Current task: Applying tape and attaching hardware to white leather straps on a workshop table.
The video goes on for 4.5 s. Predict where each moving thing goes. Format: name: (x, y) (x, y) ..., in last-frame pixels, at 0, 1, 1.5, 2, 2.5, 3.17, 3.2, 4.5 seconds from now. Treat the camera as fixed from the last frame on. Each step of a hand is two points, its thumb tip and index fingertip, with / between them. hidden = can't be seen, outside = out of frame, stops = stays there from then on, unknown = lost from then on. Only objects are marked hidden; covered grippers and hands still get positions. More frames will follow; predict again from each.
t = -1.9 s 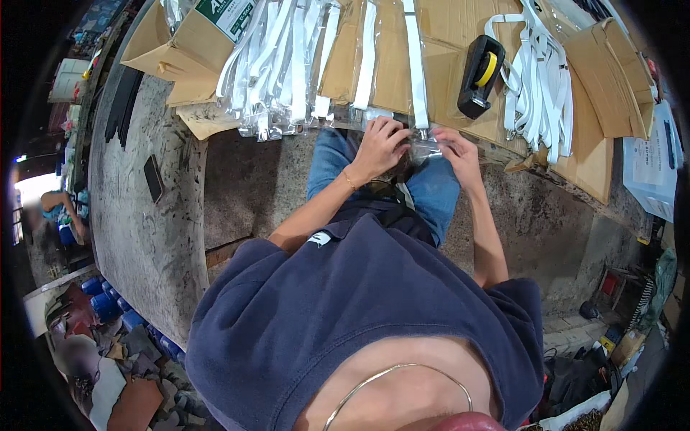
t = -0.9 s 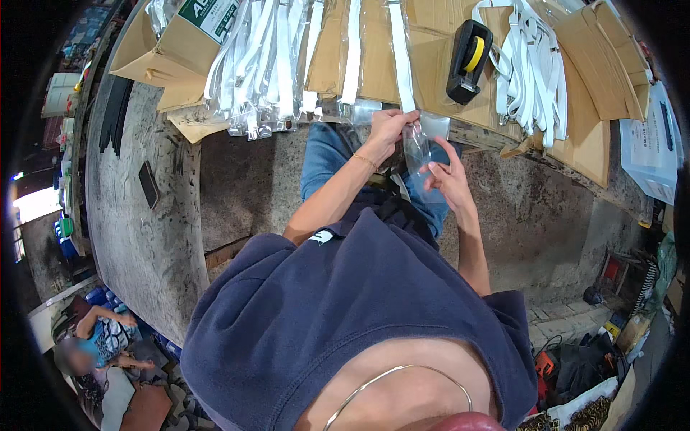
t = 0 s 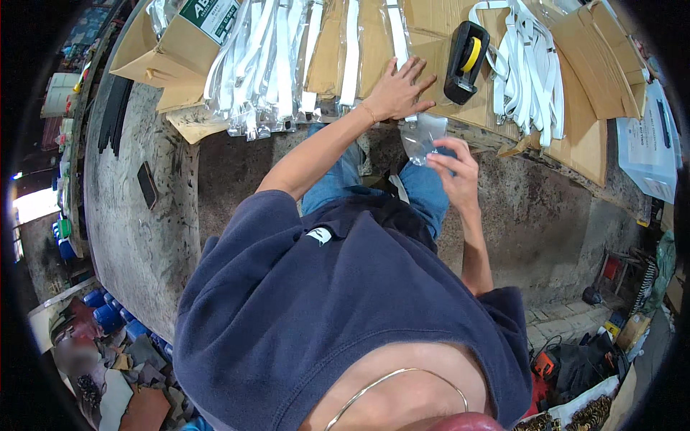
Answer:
clear plastic sleeve: (415, 121) (408, 85) (405, 67) stops
right hand: (431, 163)/(430, 153) (422, 99)/(419, 95) (419, 92)/(425, 79) (431, 119)/(433, 109) (481, 83)/(479, 88) (478, 93)/(480, 93) (478, 95)/(480, 94) (474, 110)/(476, 95)

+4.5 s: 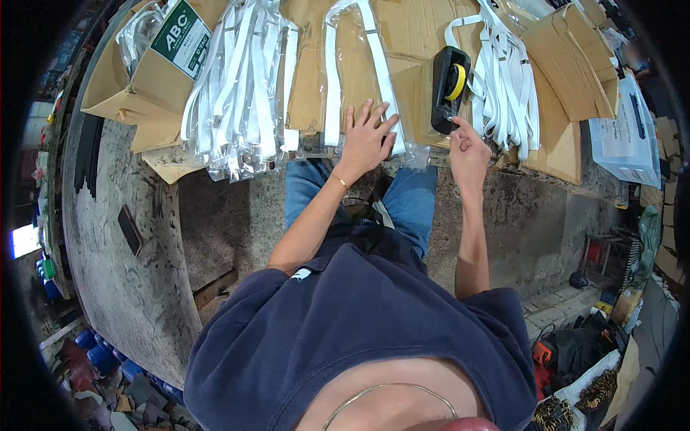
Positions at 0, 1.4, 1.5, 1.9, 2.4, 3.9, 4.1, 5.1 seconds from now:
white Y-shaped suspender strap: (379, 61) (373, 56) (371, 57) (374, 56) (373, 56) (375, 45) (379, 47) (387, 51)
clear plastic sleeve: (388, 97) (385, 95) (384, 94) (386, 89) (386, 87) (385, 80) (386, 80) (397, 105)
left hand: (393, 135)/(396, 119) (393, 134)/(395, 117) (393, 134)/(394, 116) (397, 132)/(399, 115) (397, 132)/(400, 114) (394, 133)/(398, 115) (392, 130)/(396, 112) (325, 190)/(322, 187)
right hand: (455, 135)/(457, 120) (415, 123)/(414, 118) (402, 116)/(399, 113) (401, 90)/(397, 95) (398, 94)/(396, 98) (392, 91)/(407, 81) (391, 88)/(405, 80) (382, 174)/(382, 166)

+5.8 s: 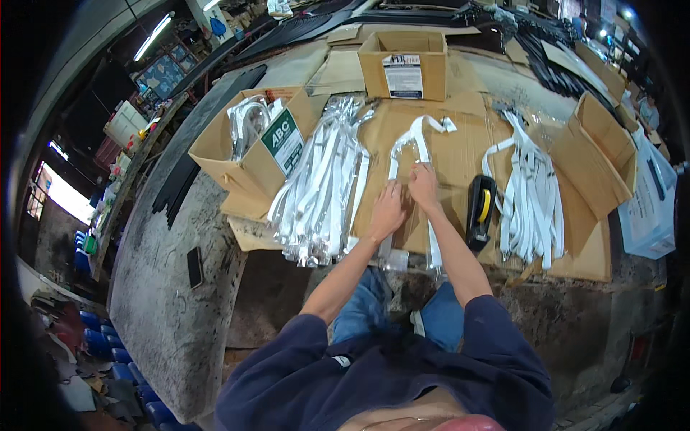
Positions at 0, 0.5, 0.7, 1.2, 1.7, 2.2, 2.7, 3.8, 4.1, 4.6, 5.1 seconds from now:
white Y-shaped suspender strap: (419, 143) (411, 141) (414, 142) (412, 139) (410, 146) (401, 155) (398, 168) (399, 187) stops
clear plastic sleeve: (386, 244) (398, 208) (402, 214) (389, 216) (380, 235) (390, 199) (385, 221) (382, 241) (380, 240) (383, 234) (384, 228)
left hand: (404, 201)/(397, 184) (405, 152)/(405, 152) (416, 158)/(406, 150) (413, 164)/(406, 149) (410, 193)/(403, 169) (398, 241)/(396, 211) (393, 263)/(393, 233) (371, 275)/(373, 273) (361, 281)/(361, 269) (354, 281)/(357, 270) (357, 252)/(360, 252)
right hand: (412, 174)/(413, 168) (416, 153)/(418, 140) (424, 153)/(426, 141) (419, 157)/(422, 143) (417, 152)/(421, 143) (409, 154)/(412, 143) (387, 199)/(388, 189) (379, 268)/(379, 266) (373, 264)/(375, 264) (379, 263)/(377, 262) (371, 268)/(370, 262)

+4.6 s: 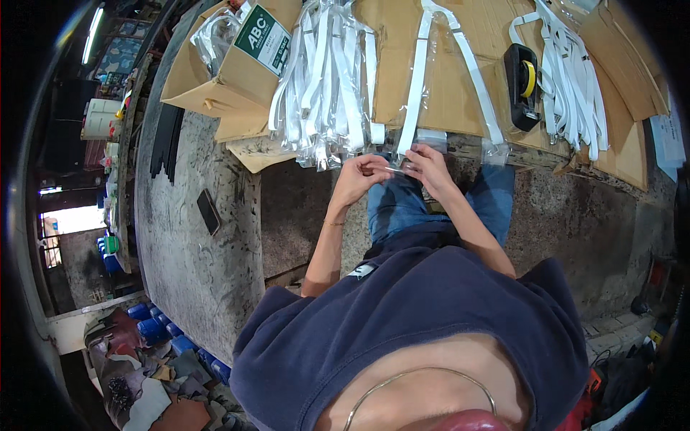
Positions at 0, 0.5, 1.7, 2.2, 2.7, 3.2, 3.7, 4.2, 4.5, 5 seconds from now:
clear plastic sleeve: (411, 116) (412, 108) (415, 103) (418, 98) (418, 92) (429, 86) (421, 84) stops
left hand: (386, 176)/(388, 163) (384, 142)/(387, 141) (403, 158)/(407, 158) (407, 158)/(414, 159) (393, 148)/(392, 146) (419, 132)/(423, 121) (419, 135)/(419, 123) (422, 137)/(419, 123) stops
right hand: (411, 151)/(407, 149) (405, 158)/(402, 151) (416, 119)/(410, 120) (412, 112)/(408, 118) (417, 112)/(421, 106) (425, 111)/(434, 98) (538, 109)/(538, 111) (533, 100)/(532, 107) (536, 111)/(534, 108) (532, 125)/(535, 117)

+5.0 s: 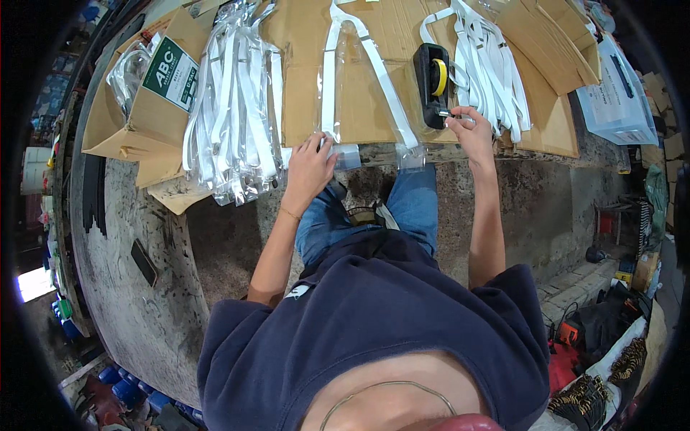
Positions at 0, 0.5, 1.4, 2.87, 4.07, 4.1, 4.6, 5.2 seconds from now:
right hand: (447, 121)/(450, 113) (447, 123)/(446, 109) (335, 117)/(331, 118) (356, 130)/(353, 126) (469, 175)/(471, 178) (469, 175)/(471, 178) (475, 166)/(479, 171) (442, 106)/(442, 109)

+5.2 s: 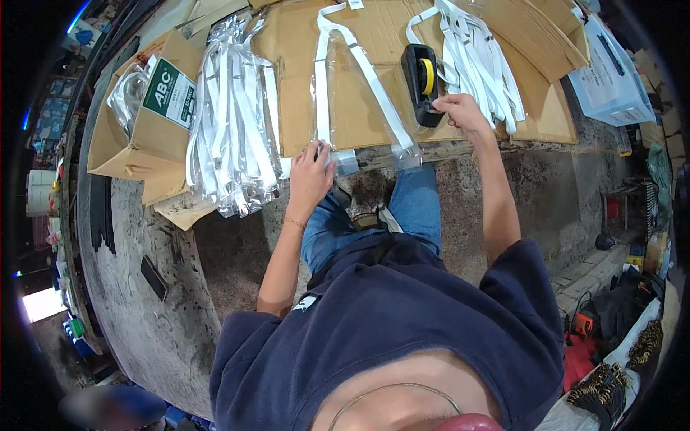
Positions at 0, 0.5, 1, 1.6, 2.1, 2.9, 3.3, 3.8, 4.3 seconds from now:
left hand: (331, 164)/(326, 148) (332, 163)/(326, 147) (331, 164)/(326, 147) (332, 164)/(326, 147) (336, 163)/(330, 146) (338, 165)/(332, 148) (337, 164)/(332, 146) (342, 162)/(333, 147) (338, 152)/(324, 142)
right hand: (433, 104)/(434, 108) (439, 109)/(442, 104) (438, 122)/(438, 108) (437, 132)/(437, 119) (337, 120)/(339, 123) (329, 126)/(332, 127) (331, 130)/(332, 120) (328, 127)/(338, 112) (466, 159)/(470, 154)

